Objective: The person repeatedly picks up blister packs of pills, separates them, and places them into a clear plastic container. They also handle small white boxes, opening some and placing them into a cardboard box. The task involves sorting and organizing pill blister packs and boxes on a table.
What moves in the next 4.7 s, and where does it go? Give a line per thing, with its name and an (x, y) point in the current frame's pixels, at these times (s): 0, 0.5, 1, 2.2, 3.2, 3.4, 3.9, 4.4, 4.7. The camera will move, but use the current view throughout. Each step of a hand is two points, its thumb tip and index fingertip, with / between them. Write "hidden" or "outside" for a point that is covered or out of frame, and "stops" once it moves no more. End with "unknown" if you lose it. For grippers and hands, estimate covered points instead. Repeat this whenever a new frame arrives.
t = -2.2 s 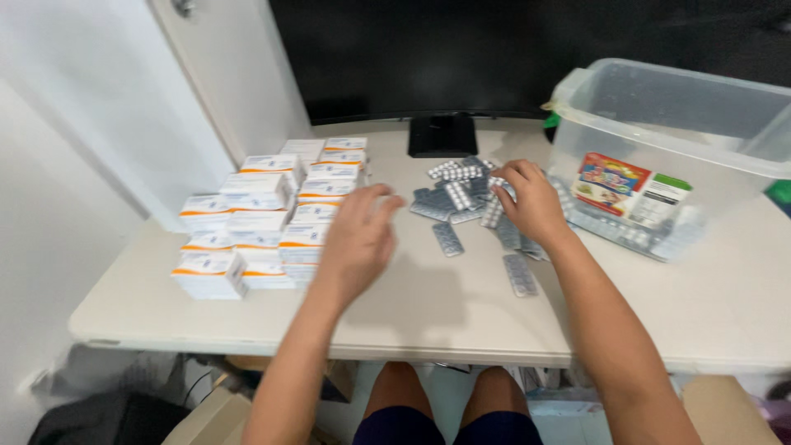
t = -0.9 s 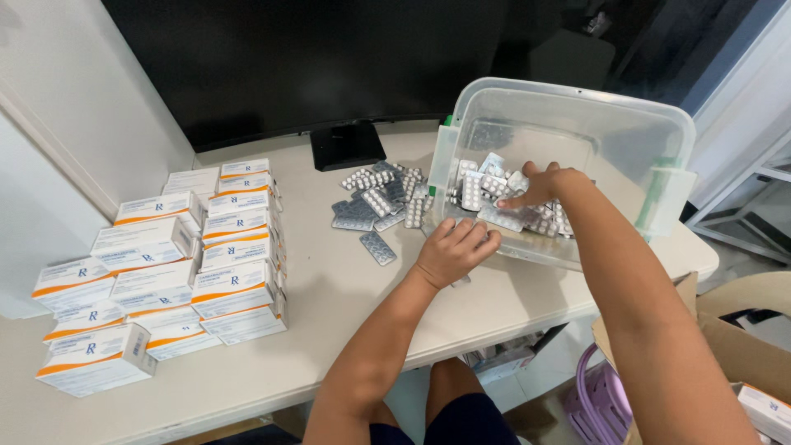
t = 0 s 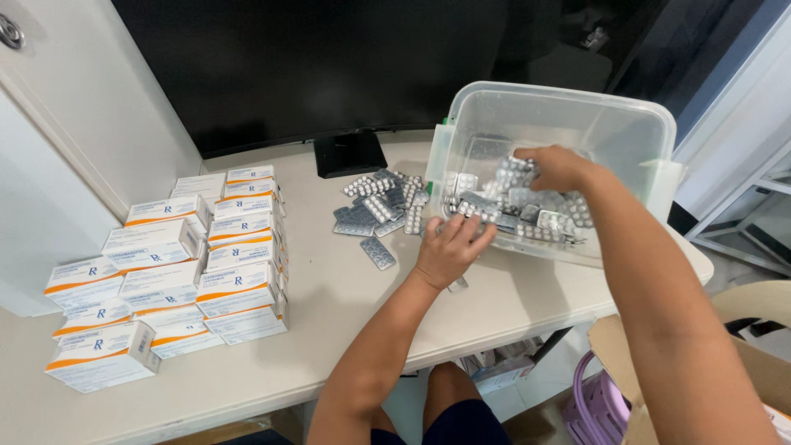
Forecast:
clear plastic container: (554, 171) (542, 161) (556, 148) stops
handful of silver blister packs: (525, 192) (545, 78) (402, 188) hidden hidden hidden hidden hidden hidden
white and orange medicine box: hidden hidden hidden hidden (386, 205) (371, 209) (358, 204) (407, 216) (509, 211)
left hand: (476, 232)/(490, 225) (489, 183)/(501, 159) (349, 207)/(343, 194) (673, 412)/(682, 374) (386, 227)/(375, 204) (369, 230)/(355, 213) (366, 225)/(338, 199) (414, 231)/(390, 203) (509, 219)/(490, 183)
right hand: (535, 188)/(515, 156) (540, 79)/(540, 52) (409, 186)/(403, 148) (757, 414)/(748, 380) (401, 227)/(403, 192) (384, 206)/(385, 185) (454, 192)/(454, 187) (677, 170)/(650, 168) (649, 142)/(625, 144)

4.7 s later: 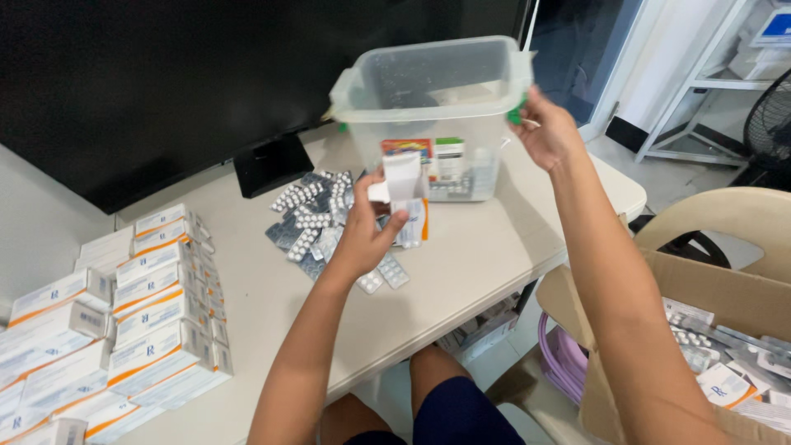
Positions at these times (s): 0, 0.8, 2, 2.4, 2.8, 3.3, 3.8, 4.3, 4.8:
white and orange medicine box: (404, 201) (427, 130) (261, 259) (266, 247) (263, 246) (278, 243) (248, 242) (209, 285) (209, 285)
folded white leaflet: hidden hidden (315, 196) (306, 227) hidden hidden hidden hidden hidden
left hand: (404, 210)/(378, 176) (414, 137)/(395, 113) (286, 252)/(291, 225) (292, 251)/(276, 228) (297, 252)/(278, 229) (307, 248)/(287, 226) (275, 248)/(255, 217) (286, 245)/(271, 217) (313, 249)/(284, 214)
right hand: (536, 87)/(516, 93) (494, 169)/(497, 162) (313, 193)/(317, 178) (316, 222)/(330, 220) (304, 230)/(320, 226) (314, 223)/(322, 215) (328, 209)/(334, 201) (350, 225)/(335, 206) (308, 229)/(306, 229)

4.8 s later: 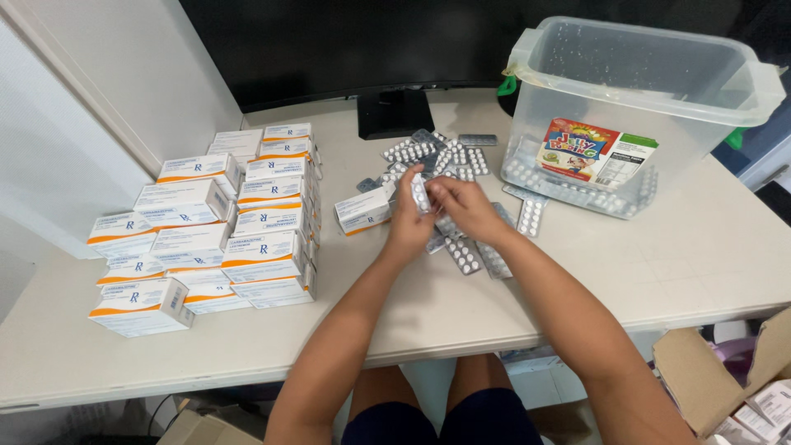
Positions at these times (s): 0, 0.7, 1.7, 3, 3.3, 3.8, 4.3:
small stack of blister packs: (420, 193) (406, 189) (409, 196) (403, 189) (397, 194) (403, 193) (396, 190)
silver blister pack: hidden hidden hidden hidden (422, 234) (434, 211) hidden
left hand: (430, 212)/(417, 167) (411, 184)/(411, 173) (429, 189)/(424, 184) (412, 184)/(409, 183) (390, 179)/(388, 175) (418, 191)/(416, 183) (417, 197)/(406, 176)
right hand: (434, 191)/(430, 190) (442, 187)/(443, 183) (457, 199)/(459, 183) (422, 208)/(424, 195) (424, 250)/(417, 213) (444, 193)/(439, 185) (443, 223)/(445, 196)

